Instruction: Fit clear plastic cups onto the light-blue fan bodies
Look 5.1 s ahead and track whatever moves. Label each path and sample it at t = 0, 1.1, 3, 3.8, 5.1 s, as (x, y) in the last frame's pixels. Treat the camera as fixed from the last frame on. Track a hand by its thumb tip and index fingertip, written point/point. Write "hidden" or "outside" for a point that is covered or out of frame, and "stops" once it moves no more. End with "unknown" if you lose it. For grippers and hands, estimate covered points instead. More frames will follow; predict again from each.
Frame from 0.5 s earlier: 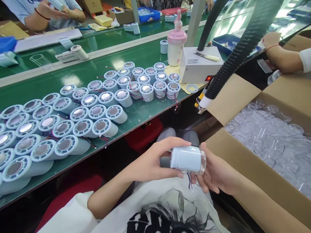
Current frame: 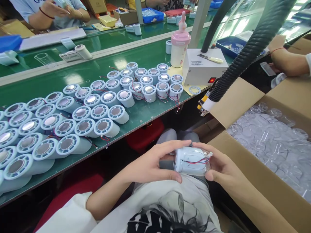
light-blue fan body: (190, 161) (187, 155) (127, 52) stops
clear plastic cup: (195, 162) (190, 155) (127, 54) stops
light-blue fan body: (119, 115) (119, 115) (124, 128) (163, 145) (169, 148)
clear plastic cup: hidden hidden (188, 148) (170, 144) (174, 149)
left hand: (186, 186)/(192, 141) (182, 174)/(183, 143) (123, 125)/(125, 120) (169, 162)/(171, 135) (168, 168)/(173, 134)
right hand: (199, 175)/(193, 146) (194, 172)/(192, 138) (189, 155)/(178, 140) (176, 135)/(179, 145) (180, 146)/(177, 140)

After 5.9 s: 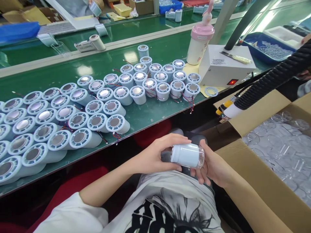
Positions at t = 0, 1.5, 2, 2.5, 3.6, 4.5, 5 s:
light-blue fan body: (186, 155) hidden (167, 50) stops
clear plastic cup: (192, 156) hidden (167, 52) stops
light-blue fan body: (118, 124) (118, 124) (118, 124) (146, 137) (179, 149) (209, 122) (199, 142)
clear plastic cup: hidden hidden hidden hidden (186, 152) (215, 125) (209, 146)
right hand: (199, 138)/(188, 163) (264, 158)/(266, 162) unknown

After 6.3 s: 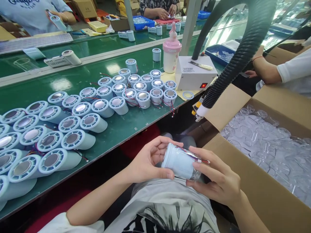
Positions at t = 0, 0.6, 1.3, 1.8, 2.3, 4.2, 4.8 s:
light-blue fan body: (179, 161) (174, 160) (174, 164) (173, 166) (174, 165) (109, 69) (109, 69)
clear plastic cup: (187, 164) (180, 162) (179, 165) (179, 166) (180, 166) (109, 70) (109, 70)
light-blue fan body: (94, 122) (94, 122) (94, 122) (94, 122) (94, 122) (94, 122) (117, 136)
left hand: (175, 184)/(175, 146) (170, 183)/(174, 146) (168, 191)/(177, 151) (167, 192)/(176, 152) (168, 187)/(176, 153) (96, 72)/(89, 74) (124, 138)/(113, 132)
right hand: (189, 178)/(191, 167) (182, 178)/(182, 158) (184, 170)/(180, 154) (184, 151)/(180, 162) (178, 151)/(177, 179) unknown

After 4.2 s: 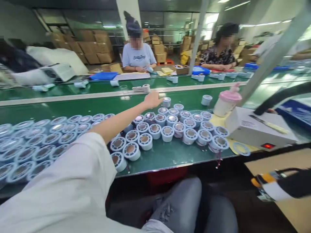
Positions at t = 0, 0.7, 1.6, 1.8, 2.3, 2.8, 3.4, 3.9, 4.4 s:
light-blue fan body: (145, 141) (161, 158) (207, 206) (213, 215) (221, 220) (226, 232) outside outside (228, 232)
clear plastic cup: hidden outside (232, 227) (231, 228) (234, 231) outside outside outside outside
left hand: (168, 104)/(162, 103) (169, 164)/(161, 153) outside/(216, 199) outside/(223, 203) outside/(226, 200) outside/(232, 210) outside/(237, 217) outside/(240, 223) outside/(227, 208)

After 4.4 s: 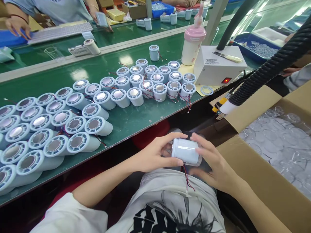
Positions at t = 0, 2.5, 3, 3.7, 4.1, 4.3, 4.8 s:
light-blue fan body: (185, 151) (152, 53) stops
clear plastic cup: (190, 153) (152, 54) stops
light-blue fan body: (135, 96) (138, 115) (149, 136) (162, 147) (169, 147) (174, 149) (177, 151)
clear plastic cup: hidden (244, 135) (174, 141) (176, 140) (179, 147) (180, 149) (182, 152)
left hand: (186, 166)/(189, 138) (142, 119)/(138, 113) (149, 123)/(153, 128) (165, 146)/(170, 144) (175, 163)/(177, 138) (176, 162)/(181, 137) (176, 168)/(182, 136)
right hand: (191, 170)/(196, 150) (255, 128)/(234, 133) (174, 148)/(164, 135) (178, 148)/(174, 149) (182, 141)/(182, 150) (186, 139)/(184, 146) (186, 161)/(183, 145)

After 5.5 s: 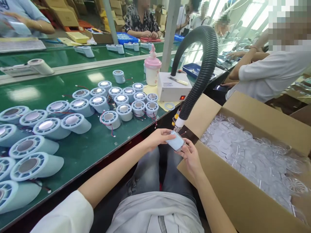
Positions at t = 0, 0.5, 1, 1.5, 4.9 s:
light-blue fan body: (175, 140) (169, 141) (159, 176) (155, 181) (84, 70)
clear plastic cup: (178, 143) (173, 143) (165, 177) (160, 181) (89, 73)
left hand: (179, 136)/(178, 134) (170, 142)/(167, 134) (155, 200)/(165, 161) (150, 206)/(161, 165) (90, 72)/(86, 69)
right hand: (183, 144)/(182, 140) (176, 146)/(175, 139) (169, 188)/(168, 168) (167, 176)/(164, 169) unknown

